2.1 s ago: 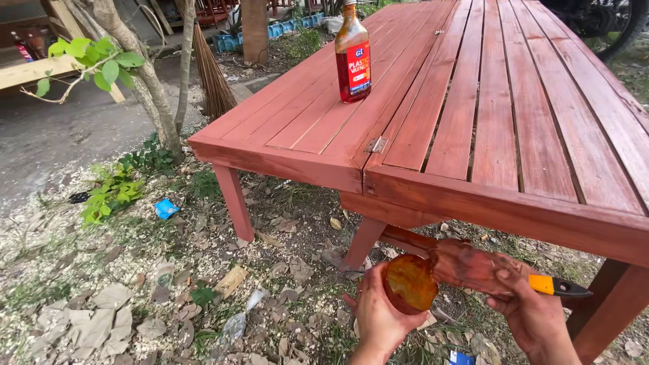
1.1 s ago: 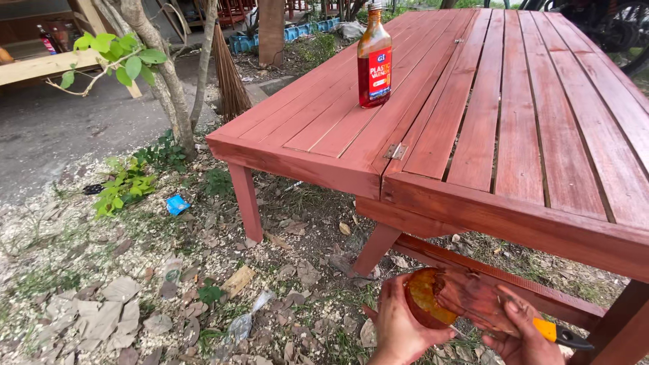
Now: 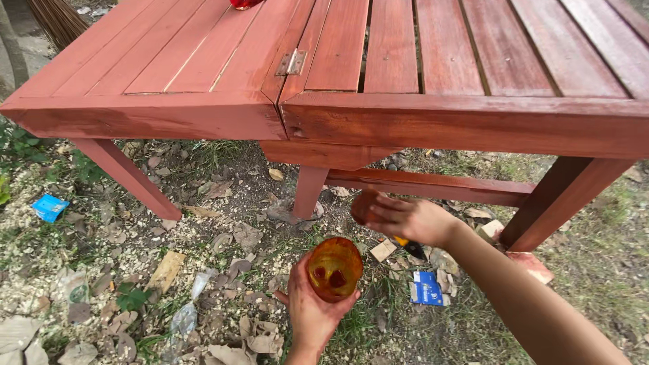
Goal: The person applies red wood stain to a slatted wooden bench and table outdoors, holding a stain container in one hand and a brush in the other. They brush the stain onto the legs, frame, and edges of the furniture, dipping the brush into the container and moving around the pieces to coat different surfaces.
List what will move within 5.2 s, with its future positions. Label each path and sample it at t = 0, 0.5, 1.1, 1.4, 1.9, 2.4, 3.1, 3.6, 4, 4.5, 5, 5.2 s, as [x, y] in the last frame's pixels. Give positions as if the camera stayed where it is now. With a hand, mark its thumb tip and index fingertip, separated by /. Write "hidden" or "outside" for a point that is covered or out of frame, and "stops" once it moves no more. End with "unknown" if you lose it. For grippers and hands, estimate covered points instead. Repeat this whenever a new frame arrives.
amber plastic cup of stain: [335, 269] [333, 264] [326, 263] [329, 268] [341, 265] [404, 265] [394, 267] [422, 247] [418, 246] [412, 246] stops
cloth-wrapped brush with yellow and black handle: [389, 225] [398, 211] [347, 208] [352, 202] [374, 206] [504, 233] [526, 256] [520, 243] [525, 229] [527, 236] [528, 240] [523, 235]
left hand: [355, 293]/[313, 252] [354, 283]/[315, 250] [349, 283]/[306, 248] [351, 289]/[307, 252] [365, 288]/[320, 251] [432, 292]/[388, 249] [418, 291]/[377, 251] [447, 271]/[408, 232] [443, 269]/[405, 232] [436, 269]/[398, 233] stops
right hand: [396, 227]/[369, 221] [405, 212]/[380, 209] [353, 210]/[333, 204] [363, 204]/[340, 200] [381, 208]/[357, 202] [519, 236]/[487, 223] [547, 247]/[542, 235] [535, 236]/[539, 237] [536, 229]/[541, 211] [543, 235]/[546, 213] [544, 234]/[546, 215] [532, 244]/[535, 224]

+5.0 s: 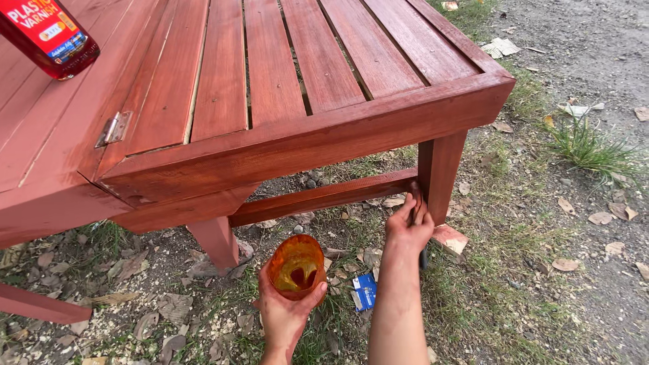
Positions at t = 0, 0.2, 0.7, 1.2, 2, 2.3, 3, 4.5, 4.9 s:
amber plastic cup of stain: [297, 268] [295, 269] [290, 271] [275, 268] [290, 267] [283, 266] [304, 265] [221, 294] [202, 295]
cloth-wrapped brush with yellow and black handle: [418, 219] [413, 216] [416, 217] [365, 231] [379, 232] [404, 228] [424, 224] [327, 233] [321, 240]
left hand: [323, 284]/[281, 257] [322, 286]/[281, 260] [315, 287]/[273, 260] [302, 281]/[261, 258] [318, 282]/[277, 257] [310, 283]/[271, 257] [331, 279]/[289, 253] [249, 303]/[204, 284] [231, 304]/[188, 288]
right hand: [427, 210]/[424, 192] [421, 222]/[420, 203] [423, 221]/[421, 201] [368, 223]/[375, 215] [388, 222]/[382, 218] [407, 218]/[402, 210] [425, 210]/[427, 204] [331, 213]/[324, 211] [329, 229]/[320, 223]

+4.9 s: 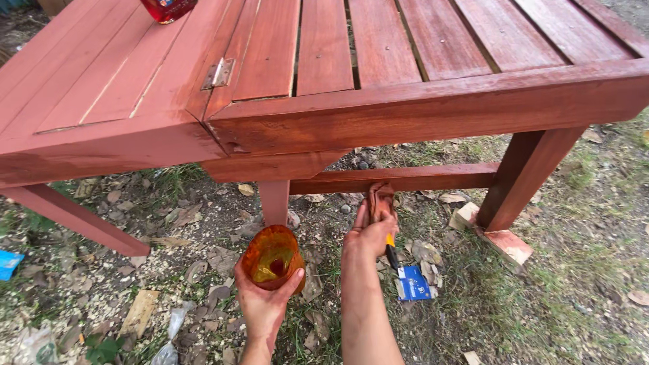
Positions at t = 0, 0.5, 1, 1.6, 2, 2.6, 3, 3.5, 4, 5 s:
amber plastic cup of stain: [273, 258] [270, 259] [288, 257] [241, 273] [243, 280] [311, 255] [291, 259] [227, 269] [254, 268] [232, 299]
cloth-wrapped brush with yellow and black handle: [385, 225] [388, 219] [434, 222] [323, 226] [337, 221] [481, 231] [444, 214] [312, 218] [339, 244] [261, 285]
left hand: [300, 272]/[259, 248] [300, 274]/[254, 249] [316, 272]/[272, 244] [273, 282]/[227, 261] [275, 292]/[228, 269] [341, 276]/[294, 243] [319, 276]/[278, 246] [256, 278]/[212, 259] [282, 280]/[238, 255] [255, 355]/[206, 261]
right hand: [397, 216]/[387, 209] [391, 207]/[380, 198] [449, 214]/[434, 208] [327, 217]/[325, 215] [340, 204]/[329, 194] [497, 231]/[490, 205] [450, 204]/[445, 189] [312, 208]/[309, 203] [339, 239]/[335, 233] [244, 342]/[203, 283]

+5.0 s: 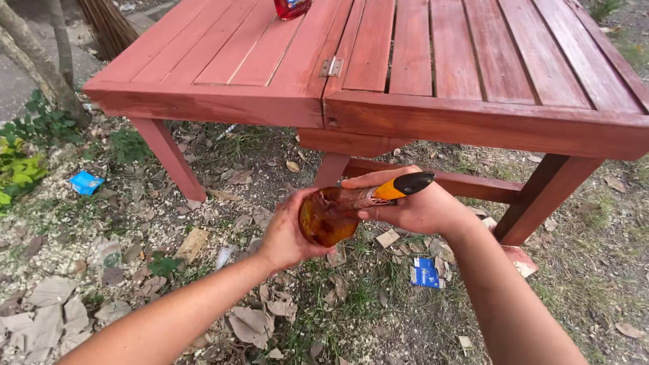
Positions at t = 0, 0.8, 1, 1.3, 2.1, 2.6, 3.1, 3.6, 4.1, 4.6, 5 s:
amber plastic cup of stain: [328, 216] [247, 207] [245, 200] [254, 183] [275, 203] [270, 209] [274, 213] [254, 223] [245, 215] [249, 217] [243, 214]
cloth-wrapped brush with yellow and black handle: [373, 194] [233, 228] [236, 226] [265, 201] [312, 186] [305, 195] [312, 193] [294, 205] [289, 198] [290, 203] [312, 196]
left hand: [334, 251]/[317, 191] [250, 227]/[234, 183] [251, 221]/[234, 179] [263, 202]/[247, 171] [282, 223]/[270, 190] [275, 229]/[269, 197] [281, 233]/[272, 200] [263, 243]/[251, 211] [253, 234]/[238, 202] [257, 239]/[240, 205] [251, 234]/[236, 202]
right hand: [360, 218]/[344, 188] [238, 239]/[215, 222] [241, 235]/[221, 221] [269, 209]/[251, 200] [312, 191]/[297, 184] [310, 201]/[293, 194] [314, 194]/[301, 187] [298, 207]/[283, 198] [292, 204]/[278, 196] [296, 209]/[278, 200] [313, 196]/[303, 187]

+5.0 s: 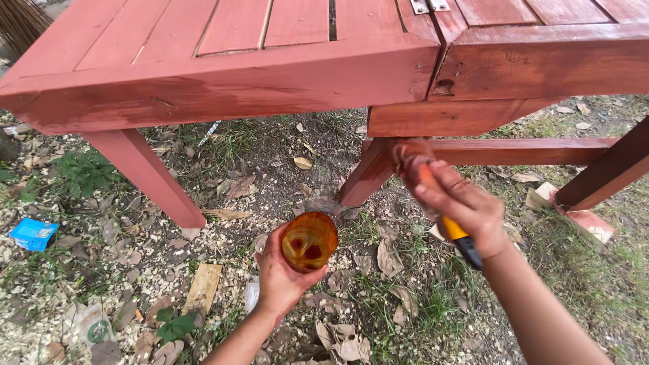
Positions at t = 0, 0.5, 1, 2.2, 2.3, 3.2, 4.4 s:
amber plastic cup of stain: [309, 241] [335, 241] [346, 234] [317, 243] [315, 243] [340, 249] [319, 238]
cloth-wrapped brush with yellow and black handle: [434, 199] [411, 211] [417, 201] [361, 238] [359, 242] [457, 222] [393, 257]
left hand: [329, 269]/[293, 225] [354, 269]/[322, 223] [365, 265]/[335, 218] [334, 269]/[298, 224] [332, 270]/[298, 226] [350, 283]/[320, 224] [341, 266]/[305, 224]
right hand: [430, 198]/[421, 188] [410, 214]/[396, 203] [417, 212]/[403, 198] [369, 249]/[349, 230] [369, 248]/[349, 233] [439, 228]/[441, 199] [391, 266]/[374, 246]

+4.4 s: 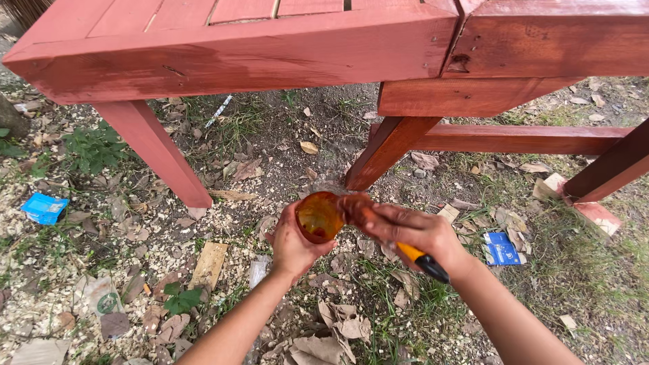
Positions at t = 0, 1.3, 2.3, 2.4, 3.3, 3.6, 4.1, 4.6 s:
amber plastic cup of stain: [319, 217] [330, 236] [310, 228] [308, 228] [315, 221] [311, 225] [329, 216] [329, 222]
cloth-wrapped brush with yellow and black handle: [390, 233] [355, 207] [355, 197] [365, 194] [396, 189] [362, 199] [393, 194] [392, 196]
left hand: [340, 245]/[306, 202] [345, 264]/[318, 219] [325, 253]/[296, 212] [323, 254]/[295, 213] [330, 247]/[302, 205] [328, 250]/[299, 209] [344, 246]/[314, 200] [345, 251]/[315, 204]
right hand: [388, 242]/[372, 222] [361, 211]/[349, 201] [363, 205]/[349, 190] [369, 203]/[359, 185] [399, 195]/[389, 178] [365, 204]/[353, 191] [394, 195]/[381, 182] [399, 194]/[379, 186]

